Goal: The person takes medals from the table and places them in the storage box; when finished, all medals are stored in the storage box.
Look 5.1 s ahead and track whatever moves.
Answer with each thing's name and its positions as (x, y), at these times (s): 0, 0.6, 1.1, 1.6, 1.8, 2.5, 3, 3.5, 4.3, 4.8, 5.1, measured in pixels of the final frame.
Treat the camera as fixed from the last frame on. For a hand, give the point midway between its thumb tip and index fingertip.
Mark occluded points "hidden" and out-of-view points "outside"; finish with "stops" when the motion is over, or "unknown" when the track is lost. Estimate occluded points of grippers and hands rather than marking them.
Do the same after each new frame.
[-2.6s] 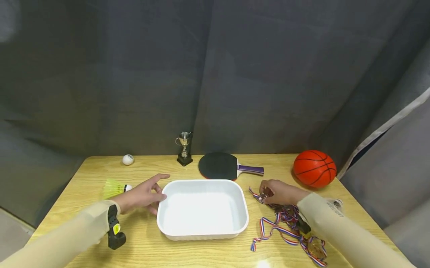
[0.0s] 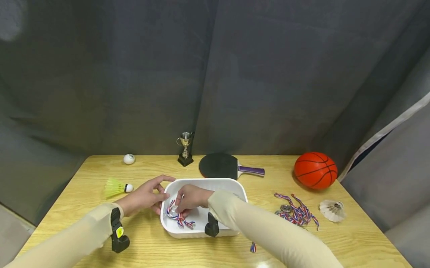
silver medal with striped ribbon: (287, 208) (287, 208) (287, 208) (287, 208) (287, 208) (287, 208) (285, 209) (286, 209) (294, 186) (297, 160) (290, 142)
right hand: (185, 208) (187, 210) (187, 210) (205, 197) (225, 185) (287, 198) (291, 207) (293, 206) (299, 184) (304, 160) (296, 143)

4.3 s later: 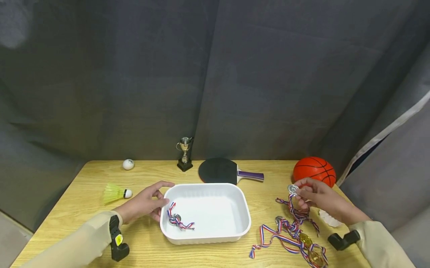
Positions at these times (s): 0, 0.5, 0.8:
silver medal with striped ribbon: (294, 190) (296, 164) (289, 146)
right hand: (299, 189) (303, 164) (296, 147)

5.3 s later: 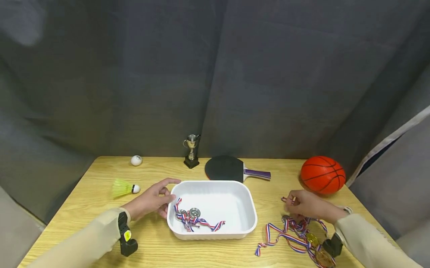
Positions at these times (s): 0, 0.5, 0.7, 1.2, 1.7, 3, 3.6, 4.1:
silver medal with striped ribbon: (286, 220) (286, 220) (286, 220) (284, 222) (283, 223) (286, 199) (289, 174) (281, 137)
right hand: (290, 207) (290, 218) (291, 218) (290, 218) (287, 220) (293, 197) (296, 173) (287, 139)

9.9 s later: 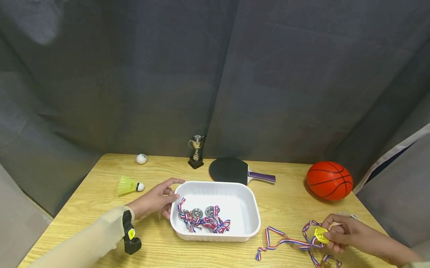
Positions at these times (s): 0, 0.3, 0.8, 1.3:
gold medal with striped ribbon: (325, 226) (329, 213) (327, 168) (271, 144)

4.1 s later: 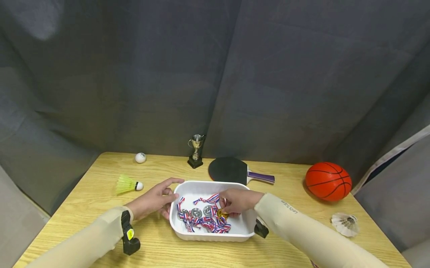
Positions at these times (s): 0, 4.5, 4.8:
bronze medal with striped ribbon: hidden (337, 220) (339, 183)
right hand: (231, 209) (344, 214) (344, 184)

